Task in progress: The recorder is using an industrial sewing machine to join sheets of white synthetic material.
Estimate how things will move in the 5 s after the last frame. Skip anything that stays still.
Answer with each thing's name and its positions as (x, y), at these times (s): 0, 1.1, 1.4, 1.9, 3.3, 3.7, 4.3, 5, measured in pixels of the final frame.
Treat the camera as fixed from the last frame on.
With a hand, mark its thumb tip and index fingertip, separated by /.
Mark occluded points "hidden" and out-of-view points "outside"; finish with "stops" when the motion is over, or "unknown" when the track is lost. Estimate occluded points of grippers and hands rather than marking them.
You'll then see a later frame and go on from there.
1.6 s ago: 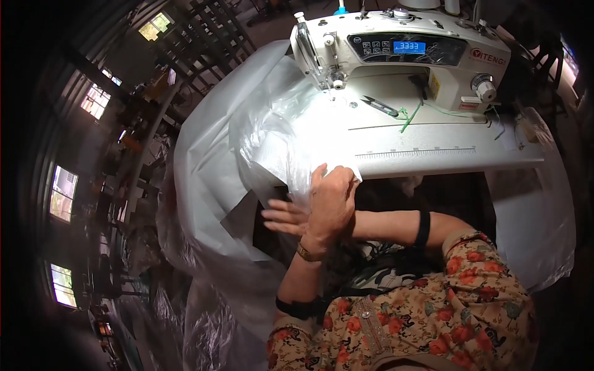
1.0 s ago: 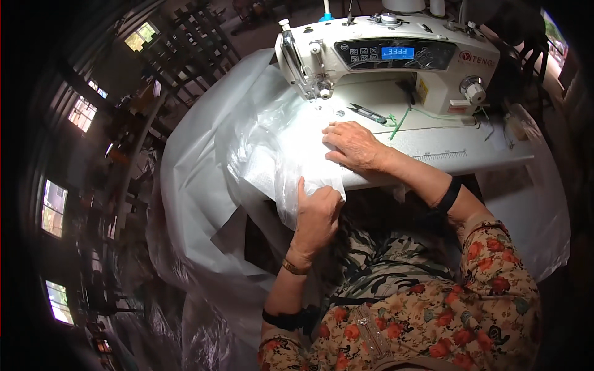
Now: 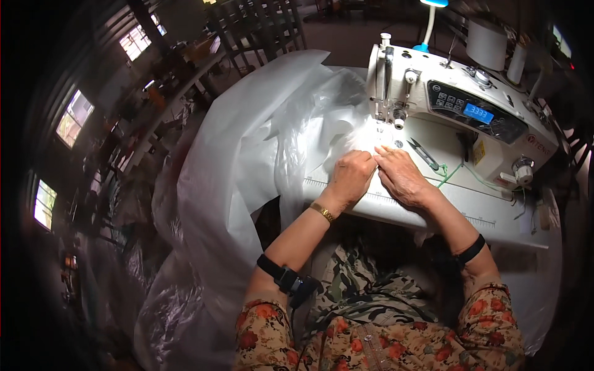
black thread snips: (423, 154) (404, 153) (382, 153) (371, 149) hidden (445, 170) stops
white woven bag with clear plastic liner: (265, 158) (255, 161) (255, 161) (255, 160) (325, 192) (300, 209) (285, 218) (289, 221)
left hand: (374, 167)/(370, 167) (338, 128)/(337, 128) (330, 136)/(332, 137) (333, 138)/(333, 140) (250, 192)/(245, 176) (210, 193)/(218, 178) (229, 254)/(250, 233) (160, 212)/(163, 206)
right hand: (381, 172)/(376, 157) (406, 158)/(411, 158) (385, 157)/(391, 157) (374, 153)/(379, 152) (458, 248)/(448, 235) (450, 238)/(425, 229) (393, 250)/(385, 263) (386, 247)/(380, 245)

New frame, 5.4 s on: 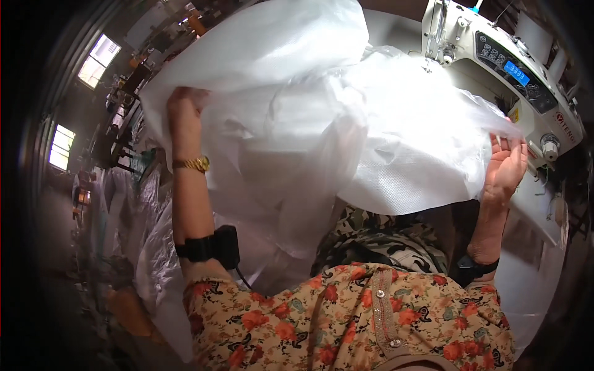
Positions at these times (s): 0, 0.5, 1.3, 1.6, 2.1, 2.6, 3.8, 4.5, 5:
white woven bag with clear plastic liner: (320, 121) (325, 128) (315, 135) (360, 108) (348, 112) (400, 110) (328, 104) (321, 102) (339, 105)
left hand: (186, 81)/(189, 75) (359, 225)/(340, 219) (359, 226)/(372, 209) (303, 216)/(307, 210) (152, 178)/(152, 174) (386, 124)/(400, 115) (408, 84)/(408, 77) (413, 95)/(411, 86) (414, 95)/(414, 89)
right hand: (519, 136)/(516, 129) (513, 122)/(499, 108) (498, 122)/(490, 113) (501, 133)/(496, 122) (489, 149)/(480, 146) (452, 205)/(445, 198) (399, 129)/(403, 106) (407, 108)/(424, 89) (416, 105)/(421, 97)

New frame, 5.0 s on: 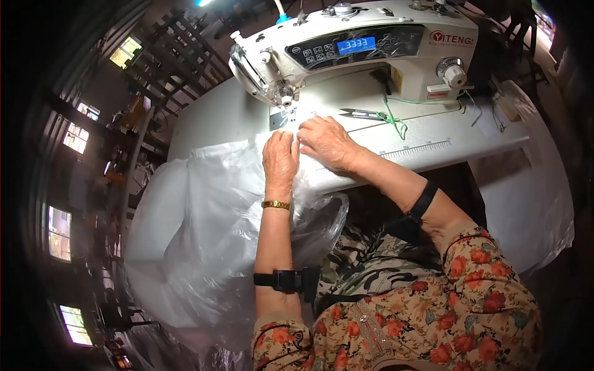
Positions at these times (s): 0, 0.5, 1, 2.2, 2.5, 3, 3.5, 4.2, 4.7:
white woven bag with clear plastic liner: (227, 227) (214, 214) (210, 210) (202, 218) (208, 217) (242, 153) stops
white woven sheet: (524, 204) (524, 204) (524, 204) (526, 211) (529, 205) (549, 193) (556, 229) (518, 228) (505, 231)
left hand: (298, 141)/(293, 136) (286, 135)/(282, 134) (278, 134)/(275, 127) (276, 134)/(271, 128) (275, 128)/(270, 118) (347, 176)/(354, 148) outside (448, 240)/(441, 246) (438, 235)/(427, 234)
right hand: (303, 150)/(303, 138) (298, 153)/(298, 143) (494, 213)/(512, 191) (491, 195)/(493, 193) (539, 163)/(539, 165) unknown

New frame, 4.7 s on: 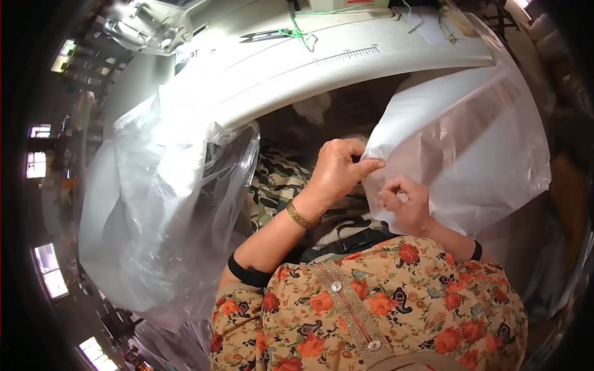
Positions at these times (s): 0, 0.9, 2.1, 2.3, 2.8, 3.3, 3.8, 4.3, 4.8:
white woven sheet: (459, 148) (378, 158) (212, 209) (216, 208) (200, 213) (159, 262) (183, 244) (179, 260) (104, 192)
left hand: (377, 161)/(364, 161) (153, 181)/(159, 168) (124, 234)/(113, 222) (90, 261)/(80, 252) (81, 283)/(71, 281) (93, 234)/(80, 214) (295, 208)/(282, 164) (278, 211)/(280, 211) (59, 288)/(62, 290)
right hand: (378, 194)/(384, 192) (499, 153)/(496, 146) (469, 148)/(461, 112) (483, 113)/(479, 80) (444, 191)/(436, 158) (362, 250)/(345, 242) outside outside (173, 231)/(166, 233)

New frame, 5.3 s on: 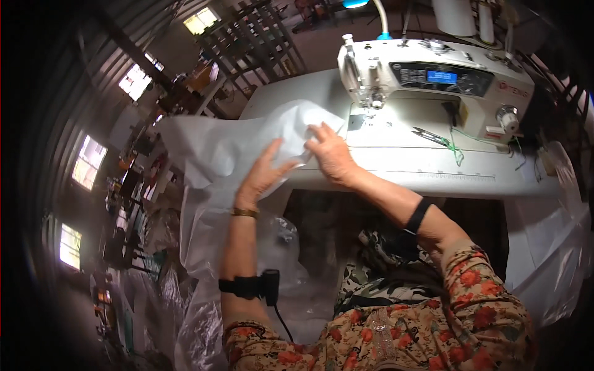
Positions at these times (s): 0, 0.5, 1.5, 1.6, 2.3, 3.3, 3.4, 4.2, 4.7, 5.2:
white woven bag with clear plastic liner: (269, 250) (269, 250) (269, 250) (269, 250) (242, 243) (330, 268) (343, 268) (365, 263) (360, 258) (363, 267)
white woven sheet: (246, 148) (180, 158) (120, 211) (122, 213) (124, 215) (200, 195) (231, 203) (296, 275) (293, 267) (301, 260)
left hand: (295, 159)/(279, 141) (128, 140)/(130, 144) (75, 260)/(71, 258) (74, 259)/(71, 257) (65, 273)/(61, 269) (131, 184)/(119, 172) (180, 178)/(172, 171) (344, 274)/(342, 274) (320, 276)/(319, 271) (324, 295)/(322, 287)
right hand: (312, 152)/(307, 145) (302, 177)/(301, 169) (275, 225)/(279, 232) (284, 231)/(289, 239) (250, 196)/(248, 193) (460, 242)/(459, 234) (460, 229)/(462, 222) (378, 261)/(365, 251) (370, 215)/(371, 209) (345, 237)/(341, 243)

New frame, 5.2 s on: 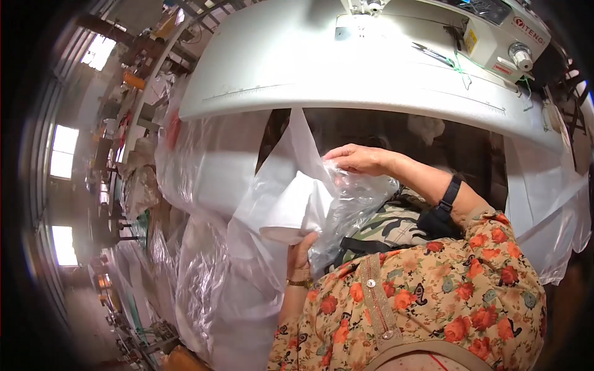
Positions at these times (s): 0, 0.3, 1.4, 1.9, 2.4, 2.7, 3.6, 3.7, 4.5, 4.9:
white woven bag with clear plastic liner: (353, 199) (361, 202) (336, 198) (373, 201) (392, 208) (398, 225) (396, 219) (389, 216) (390, 213) (401, 176)
white woven sheet: (283, 195) (286, 198) (211, 149) (278, 182) (295, 182) (280, 189) (283, 203) (290, 204) (304, 203) (300, 191)
left hand: (312, 234)/(309, 225) (310, 232)/(307, 225) (154, 128)/(148, 143) (352, 193)/(355, 165) (357, 215)/(368, 187) (372, 170)/(372, 142) (359, 198)/(355, 194) (349, 197)/(351, 192) (362, 165)/(361, 169) (354, 136)/(353, 141)
right hand: (332, 165)/(328, 172) (339, 176)/(346, 182) (401, 171)/(402, 172) (383, 161)/(382, 156) (390, 148)/(395, 168) (372, 194)/(392, 194) (386, 196)/(375, 183) (387, 194)/(376, 186) (382, 185)/(378, 175) (363, 216)/(344, 202)

